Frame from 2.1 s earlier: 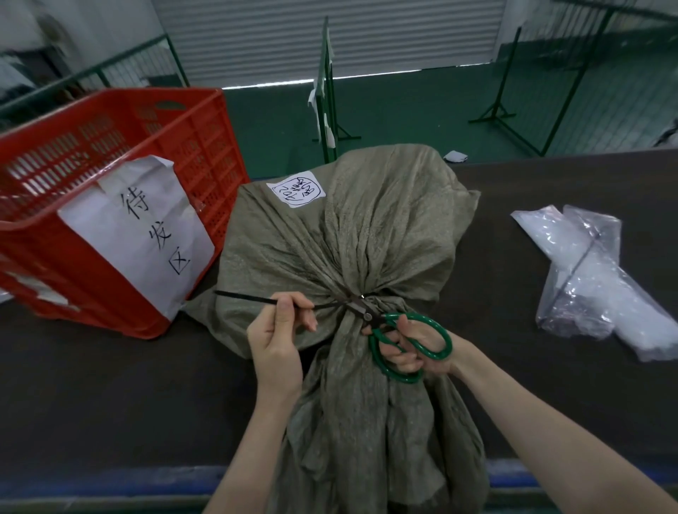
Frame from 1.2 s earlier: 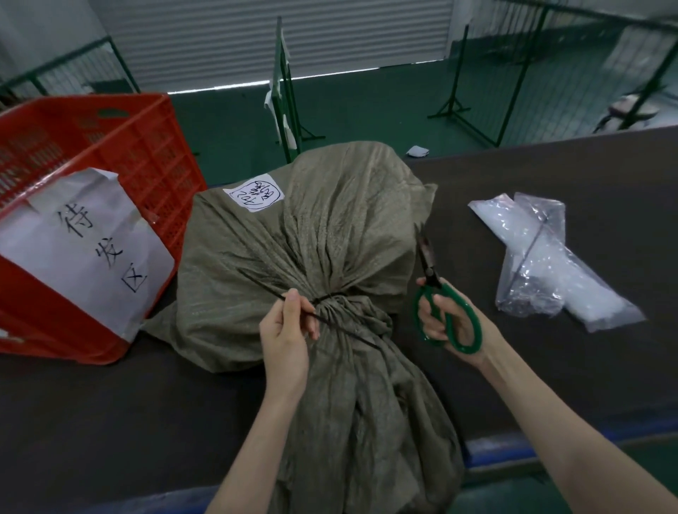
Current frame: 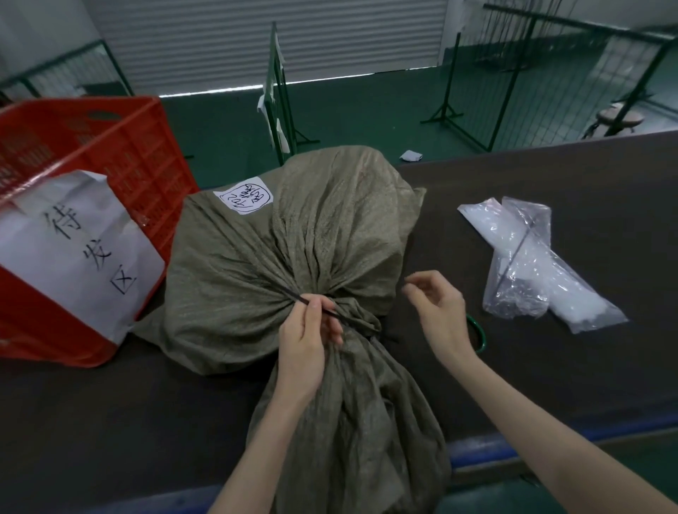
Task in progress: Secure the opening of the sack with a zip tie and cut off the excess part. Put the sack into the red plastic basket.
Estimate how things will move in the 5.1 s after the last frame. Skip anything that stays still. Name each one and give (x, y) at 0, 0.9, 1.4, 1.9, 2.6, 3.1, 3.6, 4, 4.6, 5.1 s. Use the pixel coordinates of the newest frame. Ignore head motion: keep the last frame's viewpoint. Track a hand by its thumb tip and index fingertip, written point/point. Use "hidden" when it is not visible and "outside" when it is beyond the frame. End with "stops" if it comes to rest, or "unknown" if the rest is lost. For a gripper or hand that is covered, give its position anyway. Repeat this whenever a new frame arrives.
black zip tie tail: (323, 309) (247, 350) outside hidden hidden hidden hidden hidden hidden hidden
left hand: (312, 299)/(333, 311) (189, 366)/(195, 356) outside outside (62, 439)/(79, 422) (244, 317)/(250, 307) (305, 293)/(303, 308) (306, 302)/(310, 310) (235, 283)/(236, 274) (204, 283)/(198, 290)
right hand: (406, 288)/(405, 284) (321, 332)/(316, 336) (148, 459)/(140, 470) outside (161, 407)/(150, 412) (311, 297)/(309, 293) (367, 271)/(386, 255) (386, 218)/(414, 205) (359, 217)/(396, 212) (363, 219)/(374, 217)

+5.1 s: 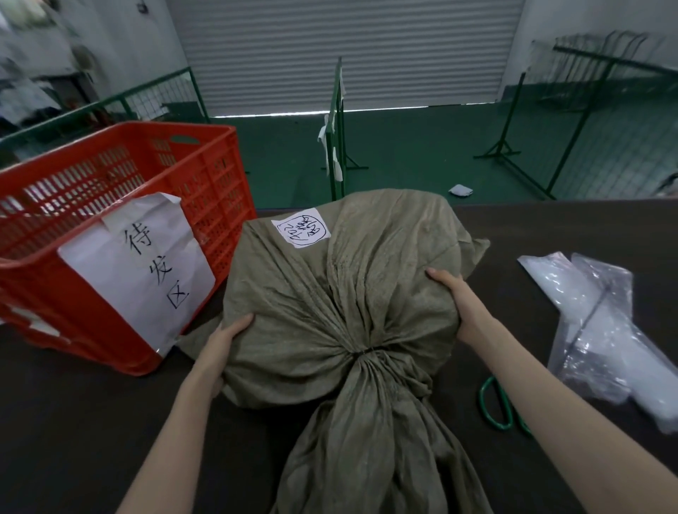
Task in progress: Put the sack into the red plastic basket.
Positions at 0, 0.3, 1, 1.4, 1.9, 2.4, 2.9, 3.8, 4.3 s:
gray-green woven sack: (355, 334) (358, 336) (365, 280) (357, 193) (299, 110) (174, 116) (87, 121) (154, 186) (149, 193)
left hand: (254, 314)/(245, 317) (255, 321)/(247, 328) (240, 275)/(232, 255) (200, 202)/(188, 179) (122, 128)/(103, 100) outside outside (62, 204)/(4, 173) (77, 202)/(72, 170)
right hand: (423, 270)/(431, 266) (431, 282)/(430, 281) (470, 271)/(463, 254) (487, 196)/(467, 178) (429, 100)/(421, 96) (271, 54)/(270, 54) (132, 8)/outside (149, 137)/(164, 118) (189, 219)/(235, 188)

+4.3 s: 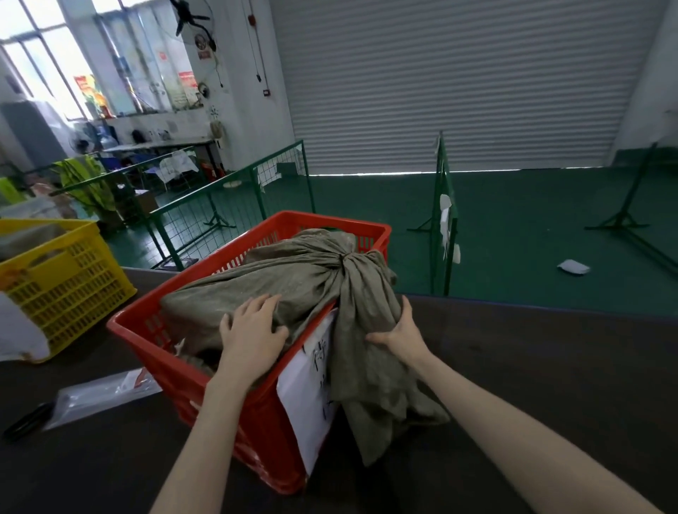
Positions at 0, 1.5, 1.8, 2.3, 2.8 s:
gray-green woven sack: (318, 297) (322, 301) (311, 303) (286, 304) (290, 313)
left hand: (281, 323)/(277, 288) (346, 248)/(340, 215) (297, 322)/(293, 320) (327, 328)/(333, 299) (325, 335)/(336, 337)
right hand: (363, 337)/(399, 299) (411, 303)/(401, 263) (367, 289)/(355, 265) (350, 316)/(349, 308) (362, 298)/(364, 304)

